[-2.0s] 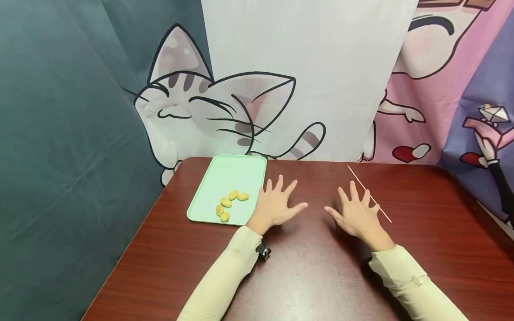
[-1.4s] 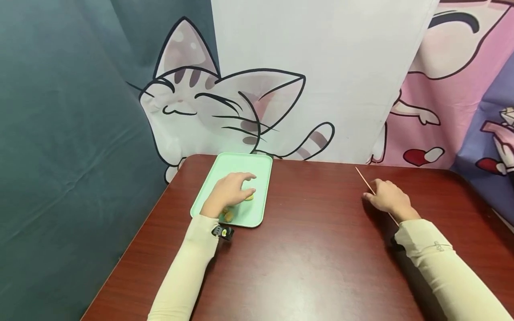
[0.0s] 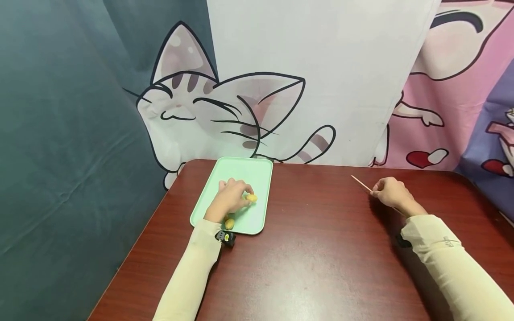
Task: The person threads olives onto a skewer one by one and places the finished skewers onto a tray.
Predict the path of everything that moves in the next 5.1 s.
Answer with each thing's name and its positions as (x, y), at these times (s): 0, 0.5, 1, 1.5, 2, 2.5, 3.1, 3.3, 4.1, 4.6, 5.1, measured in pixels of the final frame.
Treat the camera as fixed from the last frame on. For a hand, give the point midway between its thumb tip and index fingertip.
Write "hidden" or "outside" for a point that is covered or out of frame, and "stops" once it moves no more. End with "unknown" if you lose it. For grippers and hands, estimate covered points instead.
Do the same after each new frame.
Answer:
thin wooden skewer: (379, 197) (364, 196) (358, 202) (377, 180) (376, 181) (374, 185) (367, 197) (368, 204) (359, 214) (361, 215) (362, 217)
yellow-green olive: (251, 198) (269, 200) (284, 208) (288, 211) (289, 209) (291, 210) (292, 208) (294, 208) (294, 204) (297, 204) (297, 209)
left hand: (252, 200) (268, 203) (284, 211) (289, 215) (291, 209) (293, 210) (295, 211) (293, 208) (296, 206) (298, 206) (298, 214)
right hand: (373, 194) (359, 195) (354, 189) (360, 182) (367, 185) (372, 182) (364, 198) (363, 206) (354, 218) stops

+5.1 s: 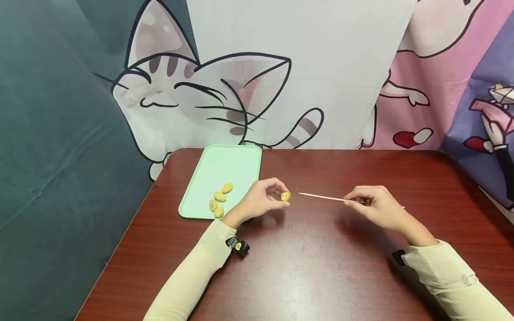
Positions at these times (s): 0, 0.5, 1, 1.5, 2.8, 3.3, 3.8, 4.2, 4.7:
thin wooden skewer: (351, 201) (346, 206) (345, 208) (346, 210) (342, 216) (341, 218) (346, 214) (345, 216) (344, 218)
yellow-green olive: (286, 196) (285, 200) (285, 203) (287, 203) (287, 203) (290, 205) (296, 199) (297, 200) (299, 203)
left hand: (288, 200) (289, 205) (289, 209) (291, 209) (293, 211) (295, 213) (297, 199) (296, 201) (298, 205)
right hand: (346, 204) (343, 211) (340, 212) (340, 214) (337, 219) (333, 220) (340, 217) (340, 219) (340, 221)

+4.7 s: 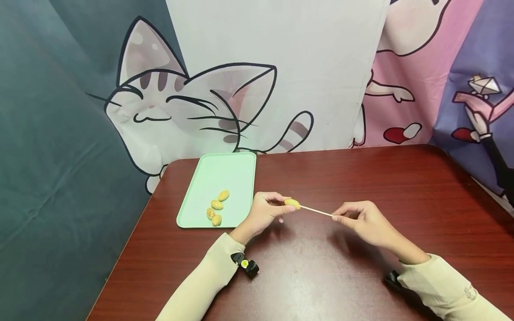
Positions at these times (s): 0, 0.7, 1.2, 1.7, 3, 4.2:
thin wooden skewer: (337, 217) (334, 217) (333, 222) (329, 219) (318, 208) (304, 204)
right hand: (333, 220) (332, 221) (332, 226) (327, 221) (318, 211) (326, 213)

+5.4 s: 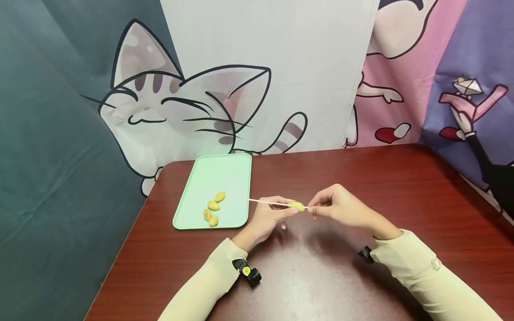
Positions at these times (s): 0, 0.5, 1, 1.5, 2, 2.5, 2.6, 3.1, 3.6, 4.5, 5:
thin wooden skewer: (291, 205) (286, 204) (285, 205) (286, 205) (284, 207) (285, 206) (285, 204) (289, 197) (291, 198) (291, 203) (303, 204)
yellow-green olive: (296, 206) (292, 205) (293, 206) (297, 207) (303, 210) (309, 209) (309, 207) (315, 203) (318, 204) (317, 207) (330, 208)
yellow-green olive: (220, 196) (220, 196) (220, 196) (220, 196) (220, 196) (220, 196) (220, 196) (220, 196) (220, 196) (220, 195) (244, 191)
left hand: (296, 208) (292, 207) (294, 208) (298, 208) (303, 212) (309, 211) (310, 210) (296, 212) (248, 196) (221, 194) (244, 193)
right hand: (308, 214) (318, 215) (319, 216) (322, 215) (319, 216) (320, 215) (320, 215) (326, 210) (329, 209) (327, 213) (341, 213)

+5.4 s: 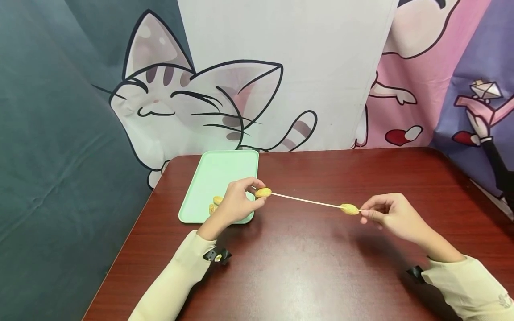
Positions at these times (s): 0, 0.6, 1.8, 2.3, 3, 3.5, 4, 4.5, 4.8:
thin wooden skewer: (322, 203) (326, 205) (331, 204) (331, 205) (332, 206) (332, 208) (330, 209) (327, 212) (324, 212)
yellow-green olive: (349, 209) (353, 211) (358, 209) (360, 211) (361, 211) (361, 213) (359, 214) (355, 217) (353, 217)
yellow-green olive: (263, 193) (266, 193) (270, 192) (272, 195) (272, 198) (274, 198) (275, 195) (279, 200) (280, 200)
left hand: (265, 194) (269, 196) (271, 195) (273, 200) (274, 201) (276, 202) (277, 199) (279, 204) (280, 204)
right hand: (362, 215) (367, 217) (371, 216) (373, 216) (374, 217) (375, 218) (373, 221) (368, 222) (366, 223)

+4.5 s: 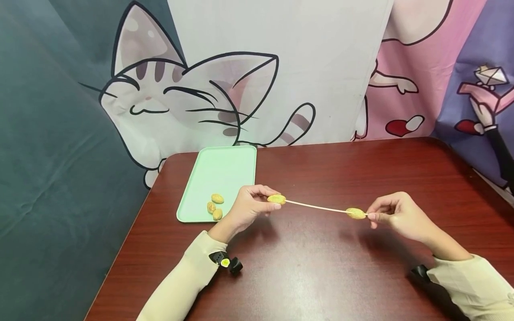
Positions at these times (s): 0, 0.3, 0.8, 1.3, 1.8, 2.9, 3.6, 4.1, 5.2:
thin wooden skewer: (327, 209) (324, 209) (322, 208) (321, 207) (318, 205) (315, 205) (312, 192) (308, 167) (310, 158)
yellow-green olive: (356, 213) (354, 213) (352, 213) (351, 212) (348, 211) (345, 210) (342, 198) (338, 171) (337, 161)
yellow-green olive: (277, 199) (278, 199) (280, 199) (281, 199) (282, 198) (283, 200) (285, 190) (284, 167) (290, 157)
left hand: (277, 202) (279, 202) (281, 202) (282, 202) (282, 201) (285, 202) (286, 192) (287, 167) (292, 158)
right hand: (369, 218) (367, 219) (365, 219) (364, 219) (362, 217) (358, 216) (354, 203) (349, 174) (349, 162)

